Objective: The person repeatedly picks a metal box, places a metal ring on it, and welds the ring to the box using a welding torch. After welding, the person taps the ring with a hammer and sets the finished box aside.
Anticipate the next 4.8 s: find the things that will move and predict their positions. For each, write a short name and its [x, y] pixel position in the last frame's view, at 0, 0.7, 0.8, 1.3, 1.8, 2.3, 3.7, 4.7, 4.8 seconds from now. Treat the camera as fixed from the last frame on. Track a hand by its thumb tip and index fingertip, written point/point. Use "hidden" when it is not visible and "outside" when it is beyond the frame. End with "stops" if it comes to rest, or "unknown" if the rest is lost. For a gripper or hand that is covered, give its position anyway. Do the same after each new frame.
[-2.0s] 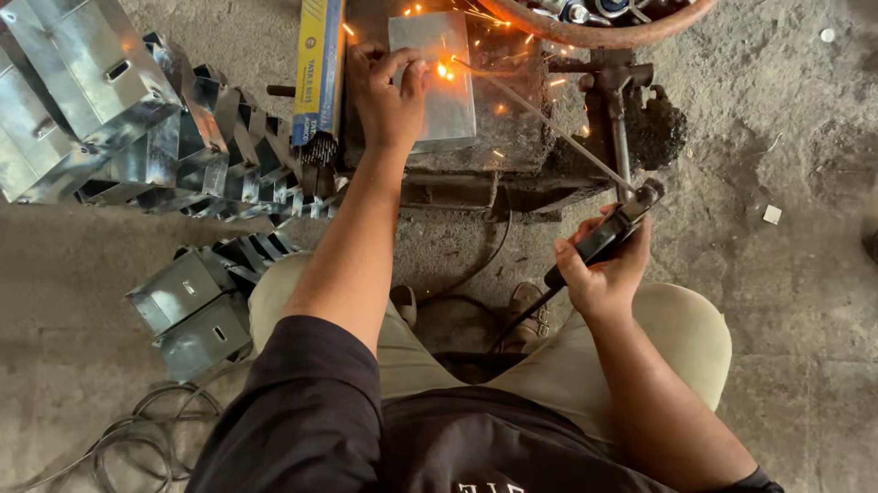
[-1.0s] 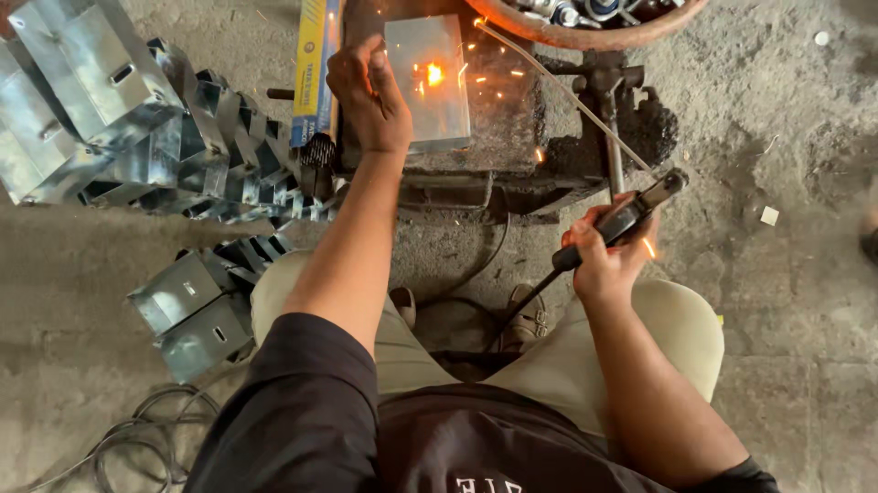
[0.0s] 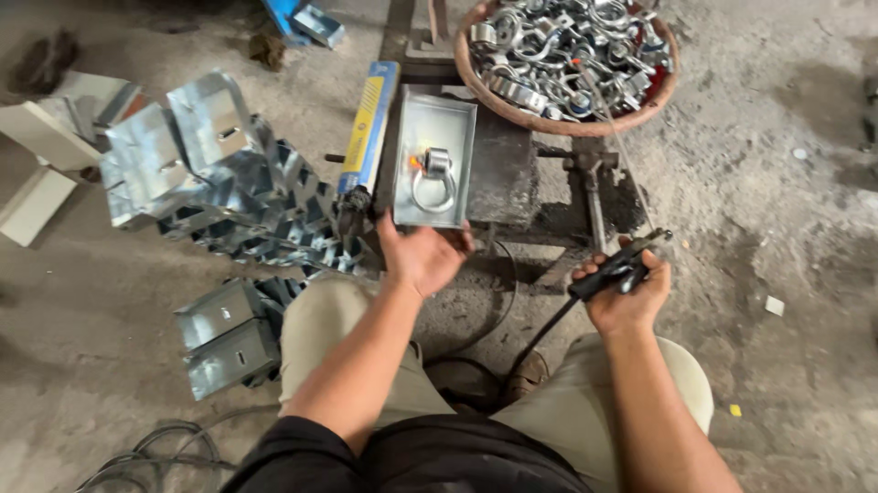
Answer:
shiny metal box with ring: [434, 160] [432, 163] [434, 160] [461, 170] [455, 168] [461, 179] [473, 213] [476, 223] [479, 227]
black welding torch with electrode: [617, 267] [619, 260] [622, 266] [740, 445] [712, 412] stops
ball-peen hammer: [593, 196] [593, 196] [593, 196] [593, 196] [593, 196] [583, 190] [497, 263] [570, 208] [575, 204]
left hand: [385, 205]/[448, 197] [395, 206]/[460, 205] [392, 204]/[458, 205] [413, 160]/[426, 206] [444, 218]/[440, 190] [449, 229]/[435, 205] [453, 247]/[443, 226] [448, 239]/[449, 231] [448, 241]/[451, 234]
right hand: [646, 259]/[622, 242] [647, 247]/[622, 246] [653, 254]/[624, 253] [765, 441]/[727, 434] [754, 347]/[761, 339] [593, 234]/[618, 200] [534, 281]/[552, 280] [598, 246]/[612, 248] [605, 246]/[619, 236]

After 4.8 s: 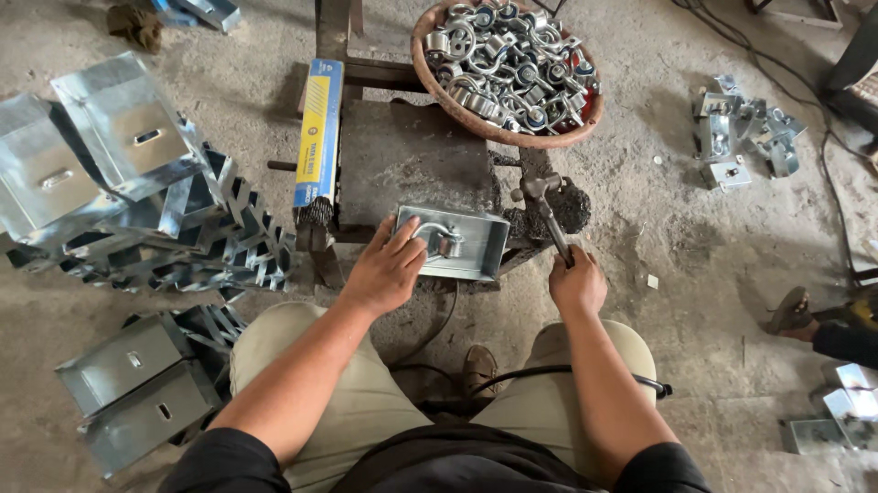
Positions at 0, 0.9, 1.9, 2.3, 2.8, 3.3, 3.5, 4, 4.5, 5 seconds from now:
shiny metal box with ring: [450, 244] [428, 201] [405, 185] [402, 186] [398, 189] stops
black welding torch with electrode: [664, 390] [664, 390] [768, 322] [590, 264] [554, 269] [548, 267] [547, 267] [550, 267] [554, 262] [569, 277]
ball-peen hammer: [550, 220] [530, 230] stops
left hand: [418, 259]/[420, 251] [399, 175]/[377, 189] [362, 227]/[352, 147] [355, 226]/[351, 151] [349, 228]/[343, 154] [339, 228]/[339, 159] [337, 229]/[338, 159] [342, 229]/[339, 156] [339, 229]/[339, 157] [386, 210]/[346, 129]
right hand: [558, 255]/[568, 245] [561, 256]/[578, 240] [770, 336]/[768, 313] [556, 286]/[599, 251] [527, 294]/[563, 254] [523, 296]/[555, 255] [521, 296]/[555, 253] [527, 293]/[553, 252] [530, 287]/[558, 256] [517, 318]/[594, 260]

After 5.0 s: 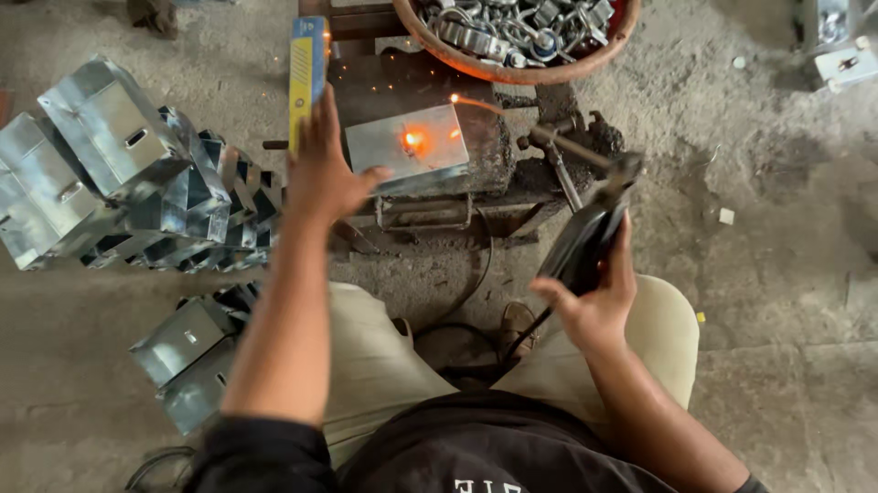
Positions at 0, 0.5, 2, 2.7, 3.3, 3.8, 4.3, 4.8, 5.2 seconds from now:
shiny metal box with ring: [407, 147] [407, 147] [407, 147] [407, 147] [407, 147] [409, 147] [468, 204] [876, 366] [876, 366]
black welding torch with electrode: [590, 233] [397, 304] [392, 277] [398, 276] [718, 259] [689, 389] [699, 391] [691, 379] [691, 379]
left hand: [389, 172]/[327, 89] [467, 275]/[466, 273] [473, 301]/[480, 289] [463, 274]/[476, 266] [408, 248]/[403, 221] [371, 199]/[354, 115] [480, 238]/[526, 173] [665, 351]/[691, 284] [428, 239]/[405, 208]
right hand: [532, 282]/[622, 208] [369, 354]/[351, 309] [361, 346]/[344, 290] [352, 347]/[334, 290] [768, 269]/[714, 252] [687, 383]/[674, 376] [722, 389]/[708, 421] [769, 419]/[752, 441] [770, 286]/[753, 300]

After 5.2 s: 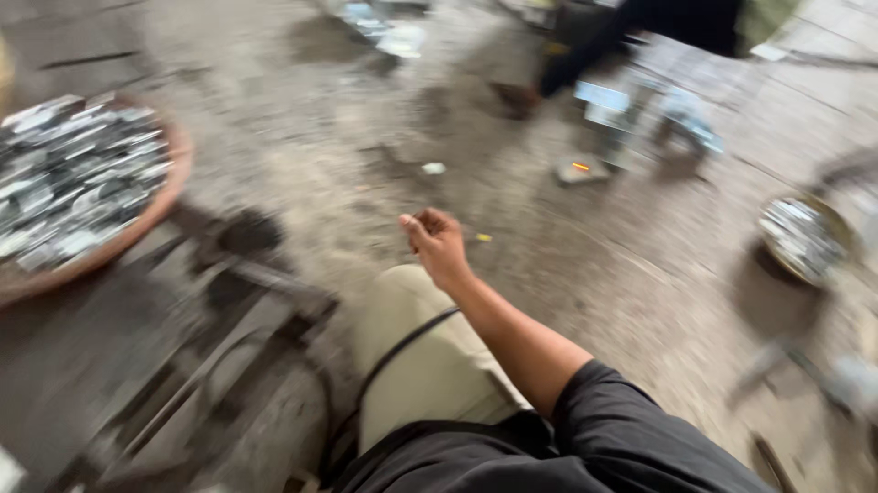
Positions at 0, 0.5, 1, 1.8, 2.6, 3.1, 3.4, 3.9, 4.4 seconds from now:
ball-peen hammer: [244, 270] [239, 270] [232, 271] [230, 281] [230, 281] [230, 281] [230, 281] [234, 275] [214, 292]
shiny slotted metal box: hidden outside outside [115, 426] [136, 376] [109, 410] [69, 414] [128, 424] [119, 429]
metal ring with bearing: hidden hidden hidden hidden hidden [26, 288] [150, 394] [108, 412] [113, 405]
left hand: [185, 421]/[140, 420] outside outside [113, 468]/[116, 452] [48, 204]/[23, 227] [17, 297]/[17, 286] [126, 374]/[123, 371] [79, 393]/[75, 391] [87, 388]/[82, 385]
right hand: [407, 220]/[413, 234] [265, 291]/[272, 294] [264, 283]/[272, 287] [212, 332]/[217, 333] [173, 407]/[158, 362] [159, 342]/[161, 281] [206, 387]/[164, 399] [263, 295]/[260, 257] [264, 321]/[269, 299]

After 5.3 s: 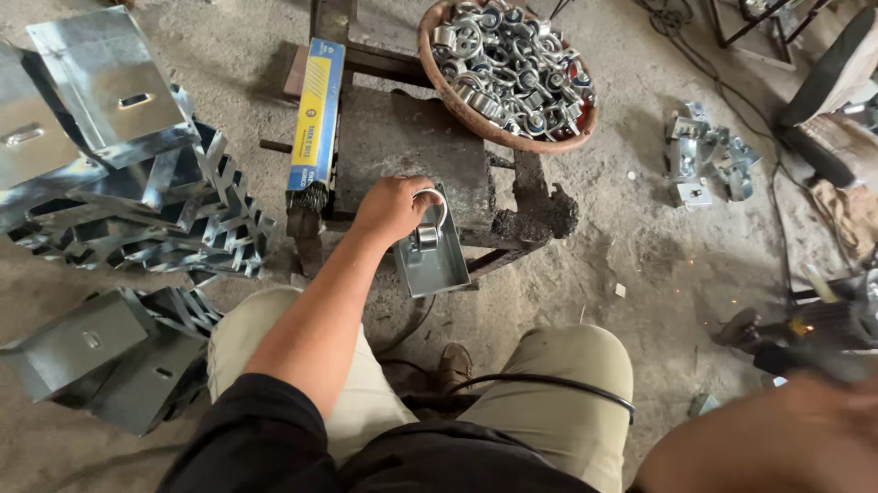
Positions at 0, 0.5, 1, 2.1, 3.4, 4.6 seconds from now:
ball-peen hammer: [823, 349] [705, 222] [483, 266] [805, 378] [548, 214] [551, 215]
shiny slotted metal box: [429, 244] [431, 246] [435, 248] [422, 243] [418, 173] [415, 166]
left hand: [435, 196]/[437, 192] [436, 197]/[432, 189] [430, 211]/[433, 205] [413, 203]/[409, 186] [422, 239]/[423, 213] [408, 153]/[404, 144]
right hand: [820, 413]/[843, 385] [660, 313]/[655, 294] [498, 328]/[491, 320] [736, 355]/[723, 343] [540, 257]/[549, 243] [683, 350]/[683, 339]

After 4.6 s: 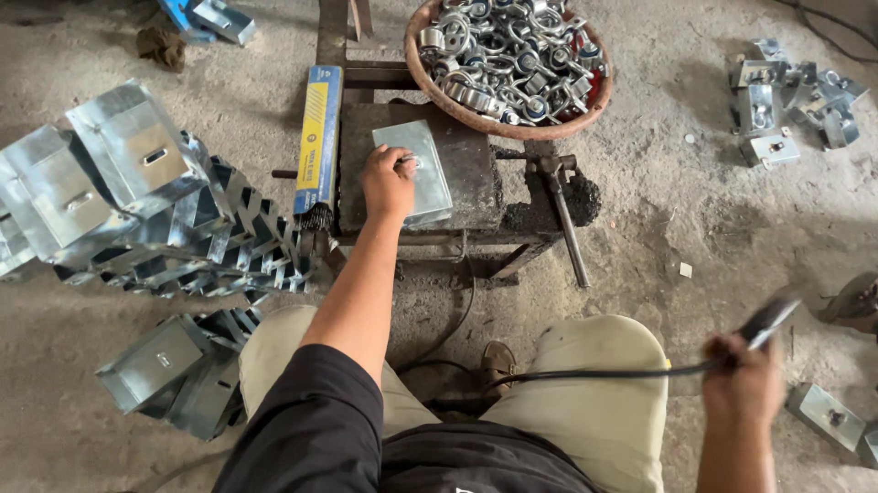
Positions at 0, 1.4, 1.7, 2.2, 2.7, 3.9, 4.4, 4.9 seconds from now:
black welding torch with electrode: [752, 333] [537, 268] stops
left hand: [409, 159]/[402, 151] [400, 163]/[401, 159] stops
right hand: [739, 336]/[740, 323] [507, 285]/[539, 257] stops

